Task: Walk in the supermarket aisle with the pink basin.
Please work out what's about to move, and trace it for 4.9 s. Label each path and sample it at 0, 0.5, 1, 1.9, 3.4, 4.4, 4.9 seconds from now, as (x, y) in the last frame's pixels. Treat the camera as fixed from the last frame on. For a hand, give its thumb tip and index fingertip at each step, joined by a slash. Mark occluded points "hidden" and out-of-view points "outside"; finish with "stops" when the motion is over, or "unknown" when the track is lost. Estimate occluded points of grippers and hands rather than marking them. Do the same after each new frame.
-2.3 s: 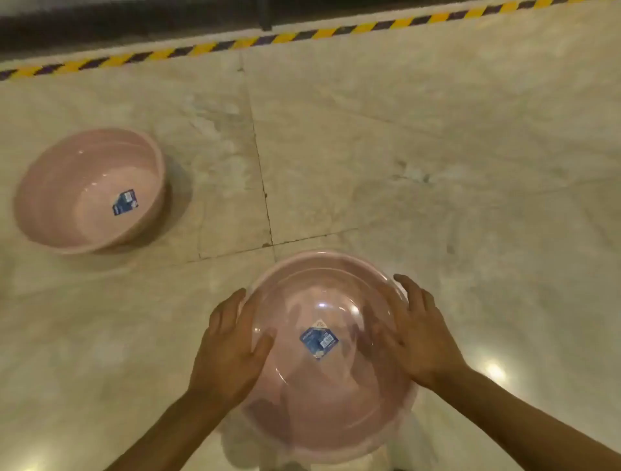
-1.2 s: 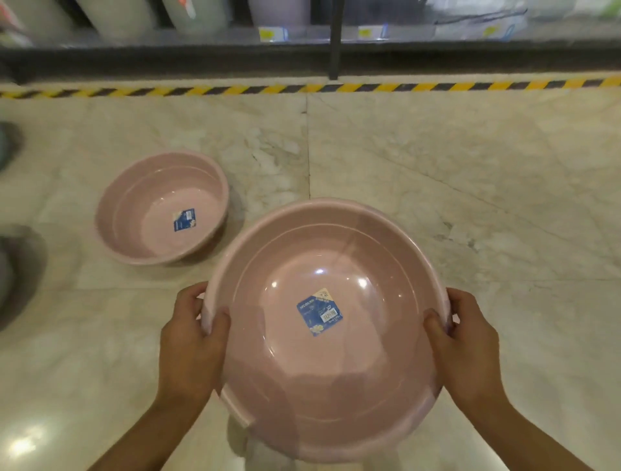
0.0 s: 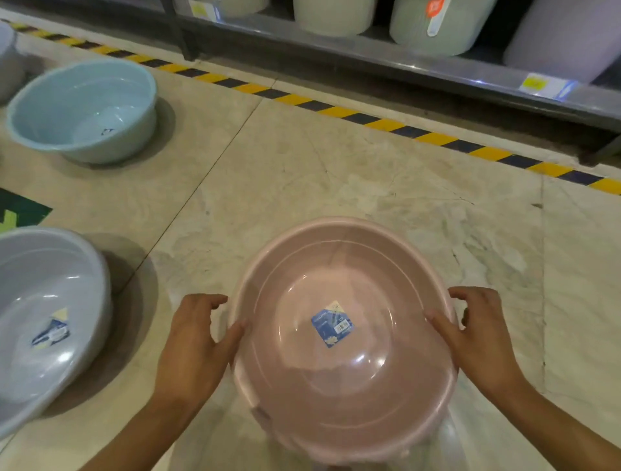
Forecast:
pink plastic basin: (343, 338) (349, 338) (49, 277) outside outside (67, 89) outside
left hand: (243, 321)/(223, 299) (270, 298)/(245, 268) outside outside outside (2, 93)/(5, 99) outside
right hand: (425, 314)/(443, 292) (423, 302)/(433, 278) (268, 164)/(276, 149) (53, 235)/(65, 233) outside (132, 70)/(132, 63) outside

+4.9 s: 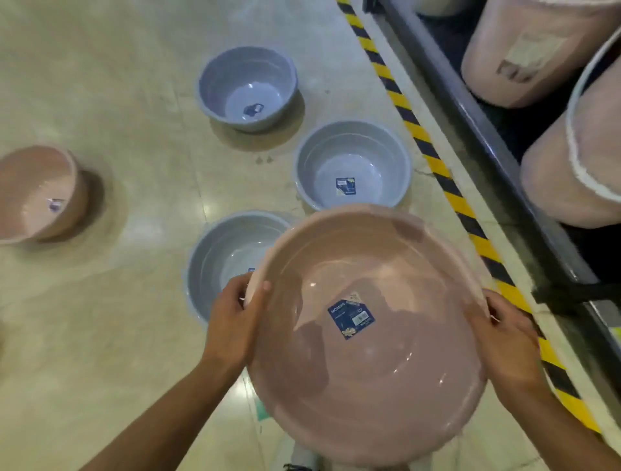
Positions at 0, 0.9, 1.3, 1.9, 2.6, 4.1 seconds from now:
pink plastic basin: (367, 332) (242, 275) (238, 257) (244, 155) (349, 150) outside
left hand: (266, 280)/(270, 279) (202, 262)/(196, 257) (197, 262)/(191, 245) (155, 112)/(166, 116) (296, 114)/(301, 125) outside
right hand: (466, 297)/(458, 302) (292, 258)/(299, 255) unknown

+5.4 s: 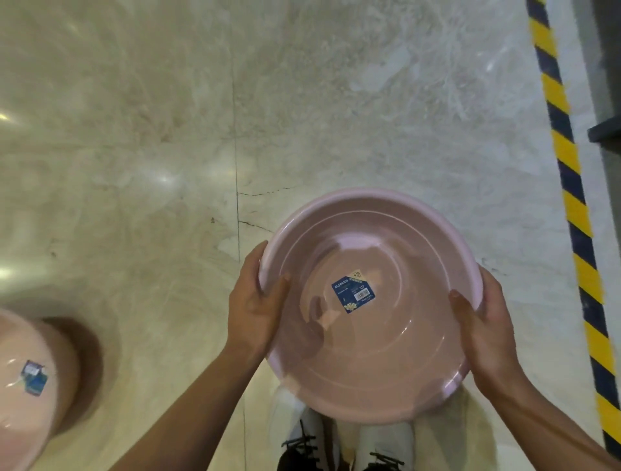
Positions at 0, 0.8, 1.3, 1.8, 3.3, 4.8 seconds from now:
pink plastic basin: (369, 305) hidden outside outside outside hidden

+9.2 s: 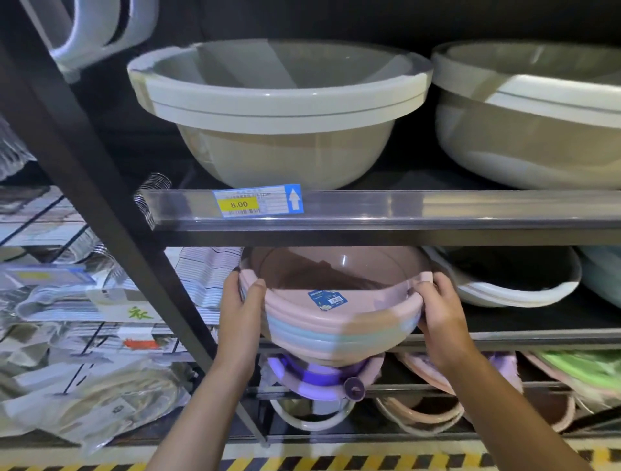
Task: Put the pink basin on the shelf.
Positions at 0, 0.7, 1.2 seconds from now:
pink plastic basin: (336, 299) (336, 288) (328, 276)
left hand: (261, 284)/(258, 280) (296, 291)/(283, 282) (296, 284)/(262, 274)
right hand: (414, 287)/(411, 287) (389, 285)/(406, 272) (372, 281)/(387, 278)

